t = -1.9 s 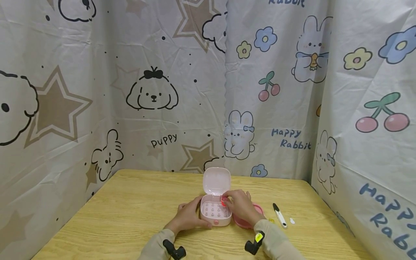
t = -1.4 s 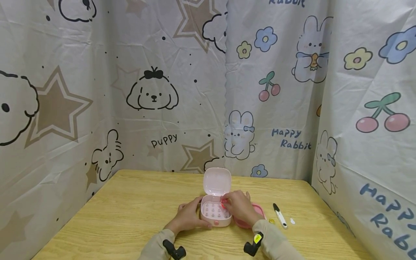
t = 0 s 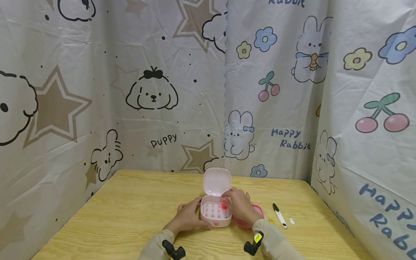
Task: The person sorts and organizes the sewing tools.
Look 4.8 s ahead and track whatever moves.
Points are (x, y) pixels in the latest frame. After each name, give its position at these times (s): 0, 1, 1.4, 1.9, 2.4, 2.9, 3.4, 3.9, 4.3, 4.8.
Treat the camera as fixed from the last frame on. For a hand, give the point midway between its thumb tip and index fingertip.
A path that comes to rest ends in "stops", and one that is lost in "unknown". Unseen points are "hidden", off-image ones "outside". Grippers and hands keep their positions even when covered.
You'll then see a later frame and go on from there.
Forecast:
right hand: (222, 199) (239, 185) (243, 185) (244, 190) (244, 193) (244, 194) (245, 194) (246, 192) (244, 190) (240, 189)

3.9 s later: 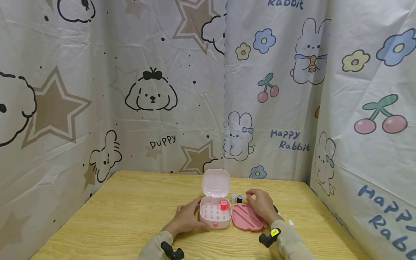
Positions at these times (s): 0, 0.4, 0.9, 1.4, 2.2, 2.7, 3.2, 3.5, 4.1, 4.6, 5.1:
peach thread spool: (248, 198) (247, 197) (242, 195) (236, 195) (221, 199) (218, 202) (216, 204) stops
right hand: (245, 193) (243, 191) (239, 190) (233, 189) (221, 192) (216, 196) (215, 199) stops

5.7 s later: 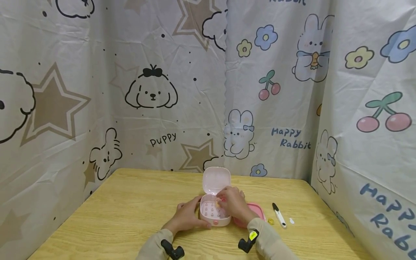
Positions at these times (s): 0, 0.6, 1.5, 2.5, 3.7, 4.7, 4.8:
black thread spool: hidden hidden (239, 198) (240, 197) (240, 193) (225, 192) (223, 193)
right hand: (216, 198) (226, 190) (240, 188) (239, 194) (239, 190) (225, 189) (223, 190)

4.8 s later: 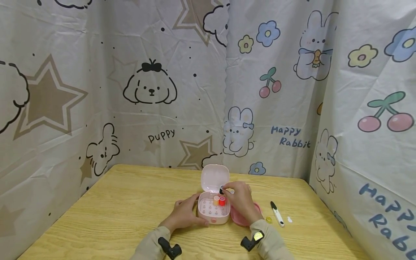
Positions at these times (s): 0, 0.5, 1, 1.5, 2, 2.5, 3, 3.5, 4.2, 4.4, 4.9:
black thread spool: (222, 191) (213, 195) (209, 199) stops
right hand: (221, 188) (212, 193) (209, 195) (210, 197) (210, 198) (210, 199) (210, 196) (211, 194) (211, 193) (212, 192) (214, 190)

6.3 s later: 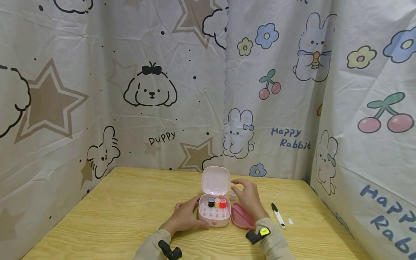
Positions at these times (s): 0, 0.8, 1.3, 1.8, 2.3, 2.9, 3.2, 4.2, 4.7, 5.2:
white thread spool: (233, 196) (233, 196) (233, 197) (233, 196) (236, 194) (237, 193) (236, 191) (228, 189) (222, 189) (213, 193)
right hand: (230, 183) (236, 190) (233, 193) (232, 195) (235, 192) (235, 189) (235, 187) (226, 185) (221, 186) (212, 190)

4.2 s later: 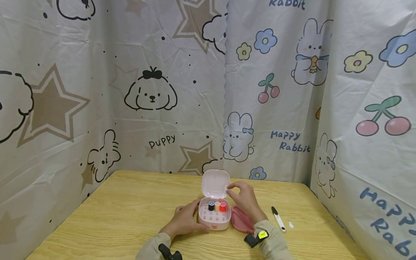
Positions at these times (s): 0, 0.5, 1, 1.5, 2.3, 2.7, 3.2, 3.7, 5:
white thread spool: (228, 192) (222, 192) (213, 196) (207, 200) (205, 204) stops
right hand: (226, 188) (221, 189) (212, 193) (206, 196) (204, 200) (204, 202) (205, 203) (205, 203) (217, 196)

